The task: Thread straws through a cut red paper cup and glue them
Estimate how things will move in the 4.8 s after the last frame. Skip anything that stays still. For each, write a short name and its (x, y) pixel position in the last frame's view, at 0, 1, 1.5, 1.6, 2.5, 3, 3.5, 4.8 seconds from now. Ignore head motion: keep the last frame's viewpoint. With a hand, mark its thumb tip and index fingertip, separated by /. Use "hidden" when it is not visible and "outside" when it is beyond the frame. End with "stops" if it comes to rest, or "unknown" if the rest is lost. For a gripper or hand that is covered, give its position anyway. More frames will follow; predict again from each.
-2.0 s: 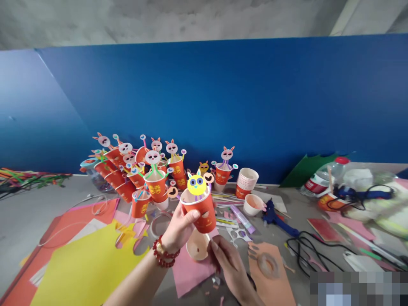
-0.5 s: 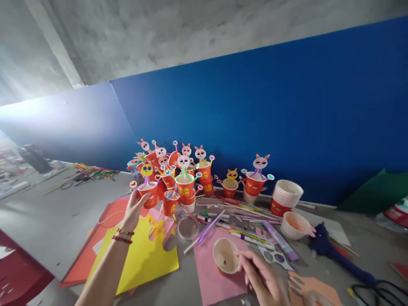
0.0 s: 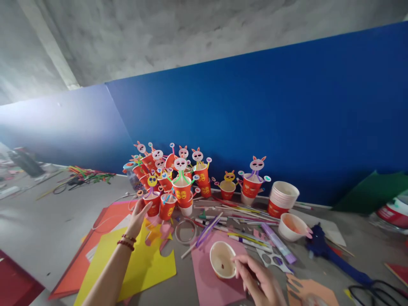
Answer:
red cup puppet with yellow face and blue straws: (167, 205) (167, 205) (167, 206) (167, 205) (148, 208) (244, 232) (243, 220) (238, 216)
left hand: (152, 202)/(150, 198) (151, 205)/(138, 196) (169, 209)/(159, 194) (168, 208)/(158, 194) (145, 215)/(144, 206) (235, 234)/(232, 211) (253, 230)/(243, 209) (257, 229)/(238, 204)
right hand: (238, 263)/(233, 266) (237, 264)/(232, 265) (239, 263)/(234, 265) (240, 263)/(235, 265) (240, 270)/(233, 269) (243, 263)/(238, 271) (241, 255)/(238, 271) (240, 258)/(240, 284)

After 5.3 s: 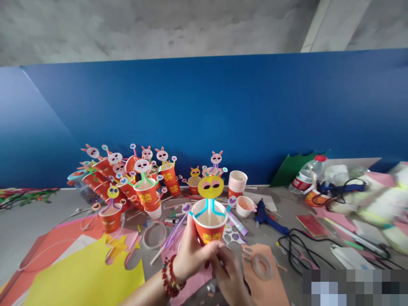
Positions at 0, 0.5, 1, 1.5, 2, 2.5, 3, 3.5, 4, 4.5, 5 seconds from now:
red cup puppet with yellow face and blue straws: (210, 223) (205, 219) (207, 222) (210, 225) (211, 228) (200, 217) (193, 211) (190, 209) (182, 206) (199, 214) (191, 208)
left hand: (220, 240)/(205, 209) (217, 238)/(202, 210) (217, 242)/(200, 207) (220, 246)/(205, 207) (222, 253)/(209, 209) (210, 230)/(196, 202) (202, 219)/(188, 197) (201, 219)/(187, 196) (190, 211)/(177, 191) (208, 221)/(195, 199) (201, 217)/(186, 194)
right hand: (208, 249)/(206, 262) (225, 241)/(222, 235) (221, 216)/(219, 214) (225, 211)/(222, 213) (228, 216)/(226, 226) (215, 240)/(213, 244) (194, 244)/(193, 259) (197, 243)/(195, 254) (191, 255)/(192, 269) (201, 241)/(197, 250) (197, 245)/(195, 254)

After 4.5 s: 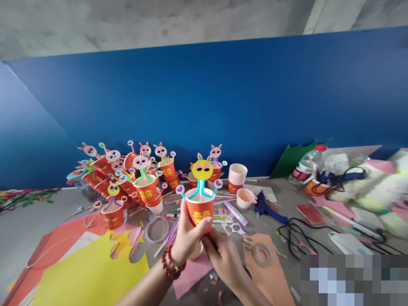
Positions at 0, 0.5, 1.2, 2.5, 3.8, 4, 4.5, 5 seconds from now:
red cup puppet with yellow face and blue straws: (200, 207) (192, 203) (185, 201) (201, 206) (200, 206) (184, 196) (184, 196) (205, 194)
left hand: (210, 214)/(196, 194) (202, 211)/(187, 189) (194, 207)/(179, 187) (209, 212)/(199, 198) (207, 209)/(196, 195) (191, 199)/(183, 189) (191, 200)/(182, 187) (210, 211)/(205, 196)
right hand: (203, 234)/(200, 242) (199, 237)/(197, 246) (195, 241)/(195, 253) (202, 231)/(201, 237) (201, 230)/(201, 239) (195, 236)/(197, 247) (196, 236)/(197, 246) (204, 225)/(205, 234)

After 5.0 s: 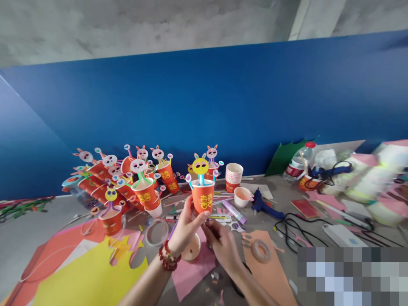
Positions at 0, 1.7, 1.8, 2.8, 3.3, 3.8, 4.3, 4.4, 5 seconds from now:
red cup puppet with yellow face and blue straws: (203, 195) (203, 202) (203, 203) (200, 207) (221, 192) (258, 193) (283, 194) (280, 192) (283, 189)
right hand: (203, 225)/(204, 234) (205, 221)/(205, 228) (204, 221)/(203, 226) (204, 225)/(201, 229) (223, 213)/(221, 215) unknown

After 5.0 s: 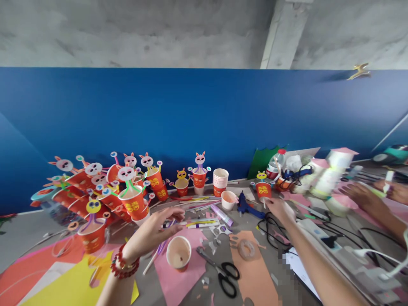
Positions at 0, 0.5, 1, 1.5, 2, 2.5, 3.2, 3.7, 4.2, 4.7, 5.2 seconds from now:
bunch of purple and white straws: (167, 227) (167, 227) (167, 227) (167, 227) (167, 233) (179, 218) (201, 218) (197, 227) (194, 228) (193, 226) (198, 221)
left hand: (182, 225)/(186, 213) (178, 222)/(182, 211) (184, 276)/(178, 233) (190, 272)/(178, 236) (161, 248)/(160, 245) (171, 235)/(168, 237) (198, 242)/(198, 224) (197, 229)/(193, 233) (198, 229)/(194, 230) (198, 231)/(195, 233) (197, 235)/(197, 232)
right hand: (265, 200)/(267, 205) (261, 211)/(262, 214) (217, 256)/(213, 262) (213, 259)/(208, 263) (218, 255)/(215, 258) (209, 233)/(205, 229) (200, 209)/(195, 210) (194, 213)/(190, 216) (194, 213)/(192, 216) (192, 218)/(190, 217) (197, 212)/(196, 214)

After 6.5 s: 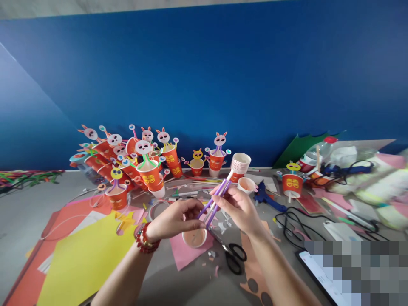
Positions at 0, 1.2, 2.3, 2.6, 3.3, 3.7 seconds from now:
bunch of purple and white straws: (215, 202) (205, 209) (197, 221) (198, 224) (198, 217) (196, 217)
left hand: (207, 227)/(206, 217) (186, 260)/(193, 208) (195, 256)/(197, 215) (194, 258)/(192, 213) (191, 256)/(189, 215) (191, 255)/(189, 215)
right hand: (213, 197)/(212, 194) (204, 208)/(201, 209) (197, 220)/(200, 227) (197, 222)/(189, 221) (194, 213)/(195, 217) (194, 213)/(195, 217)

